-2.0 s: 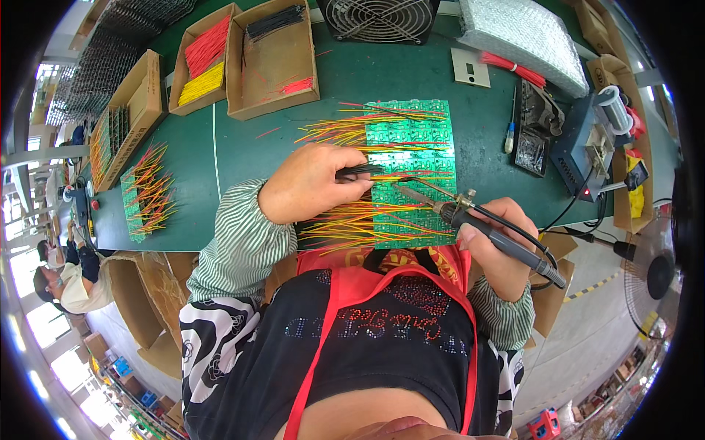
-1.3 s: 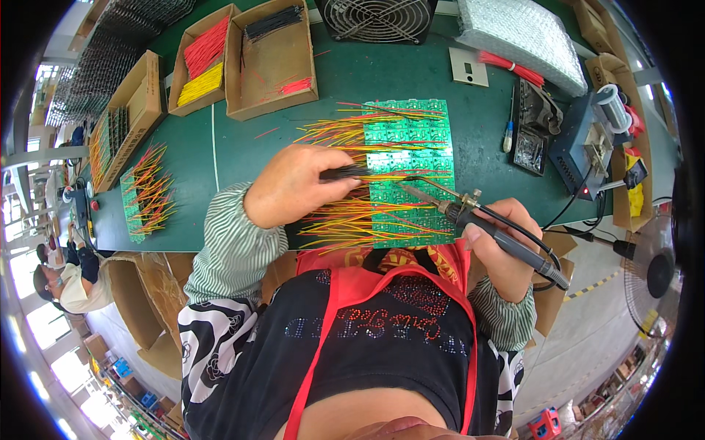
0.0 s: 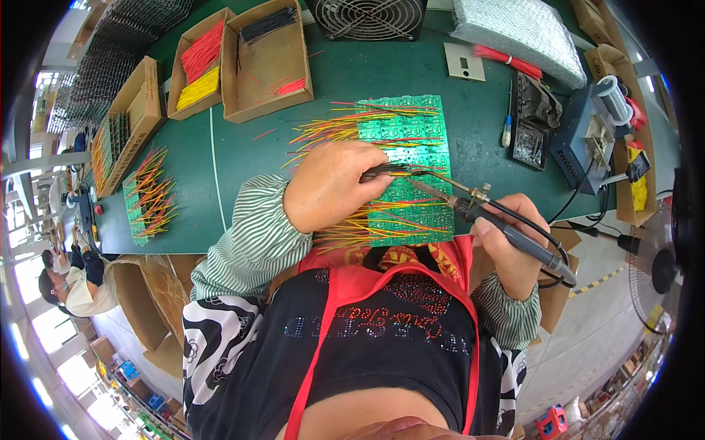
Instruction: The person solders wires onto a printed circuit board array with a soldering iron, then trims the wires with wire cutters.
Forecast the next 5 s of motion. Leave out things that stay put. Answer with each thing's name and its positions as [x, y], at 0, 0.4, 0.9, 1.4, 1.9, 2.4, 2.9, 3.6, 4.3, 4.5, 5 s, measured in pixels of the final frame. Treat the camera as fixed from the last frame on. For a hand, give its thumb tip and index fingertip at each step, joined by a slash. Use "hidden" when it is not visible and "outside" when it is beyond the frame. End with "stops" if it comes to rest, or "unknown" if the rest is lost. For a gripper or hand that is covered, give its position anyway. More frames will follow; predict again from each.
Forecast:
grey soldering iron with solder feed tube: [498, 225] [507, 231] [510, 229] [516, 229] [524, 234] [522, 229] [527, 231] [514, 249] [497, 260] [481, 257] [471, 252]
bundle of short black wires: [378, 170] [327, 129] [404, 169] [404, 170] [412, 151] [425, 166] [426, 166] [366, 188] [358, 200] stops
left hand: [387, 180]/[377, 173] [347, 136]/[337, 126] [409, 181]/[399, 170] [407, 181]/[398, 171] [405, 160]/[401, 148] [430, 178]/[417, 167] [430, 178]/[417, 169] [359, 193]/[359, 179] [366, 213]/[360, 202] stops
right hand: [476, 224]/[485, 213] [488, 230]/[498, 218] [493, 226]/[499, 215] [498, 226]/[506, 215] [510, 230]/[518, 222] [509, 226]/[516, 217] [515, 230]/[521, 221] [505, 250]/[512, 238] [482, 259]/[491, 247] [461, 257]/[468, 245] [452, 252]/[461, 241]

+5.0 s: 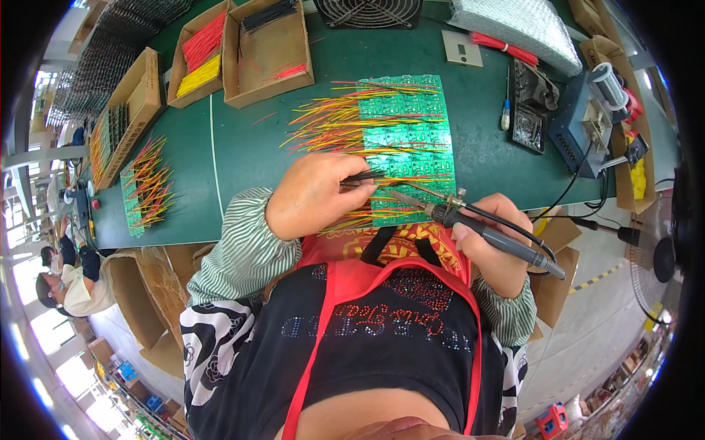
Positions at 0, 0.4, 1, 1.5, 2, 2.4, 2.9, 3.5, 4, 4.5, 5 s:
grey soldering iron with solder feed tube: [476, 229] [487, 230] [476, 230] [485, 229] [502, 234] [513, 237] [516, 232] [512, 230] [514, 230] [524, 224] [525, 220]
bundle of short black wires: [357, 178] [358, 178] [356, 179] [357, 179] [276, 127] [404, 171] [418, 172] [416, 179] [414, 179] [409, 176] [415, 174]
left hand: [369, 191]/[362, 178] [372, 190]/[360, 183] [368, 190]/[361, 180] [368, 191]/[360, 181] [307, 142]/[299, 132] [415, 185]/[408, 173] [428, 192]/[420, 180] [422, 195]/[416, 185] [420, 198]/[415, 186] [415, 195]/[409, 184] [421, 195]/[410, 182]
right hand: [457, 229]/[465, 219] [468, 230]/[478, 219] [457, 229]/[464, 220] [467, 231]/[475, 219] [490, 235]/[497, 223] [505, 237]/[510, 227] [508, 232]/[511, 223] [504, 232]/[509, 223] [507, 230]/[510, 223] [520, 224]/[522, 213] [522, 220]/[524, 209]

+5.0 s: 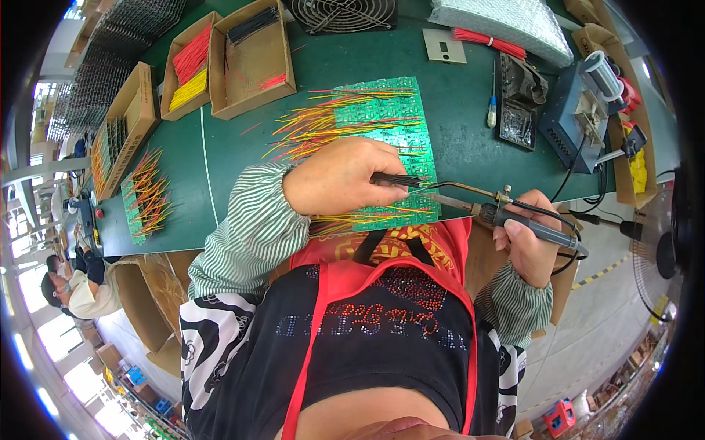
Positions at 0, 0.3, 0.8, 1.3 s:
bundle of short black wires: [393, 179] [392, 175] [392, 175] [373, 158]
left hand: [399, 199]/[389, 187] [401, 194]/[393, 183] [400, 194]/[392, 181] [380, 173]/[372, 159]

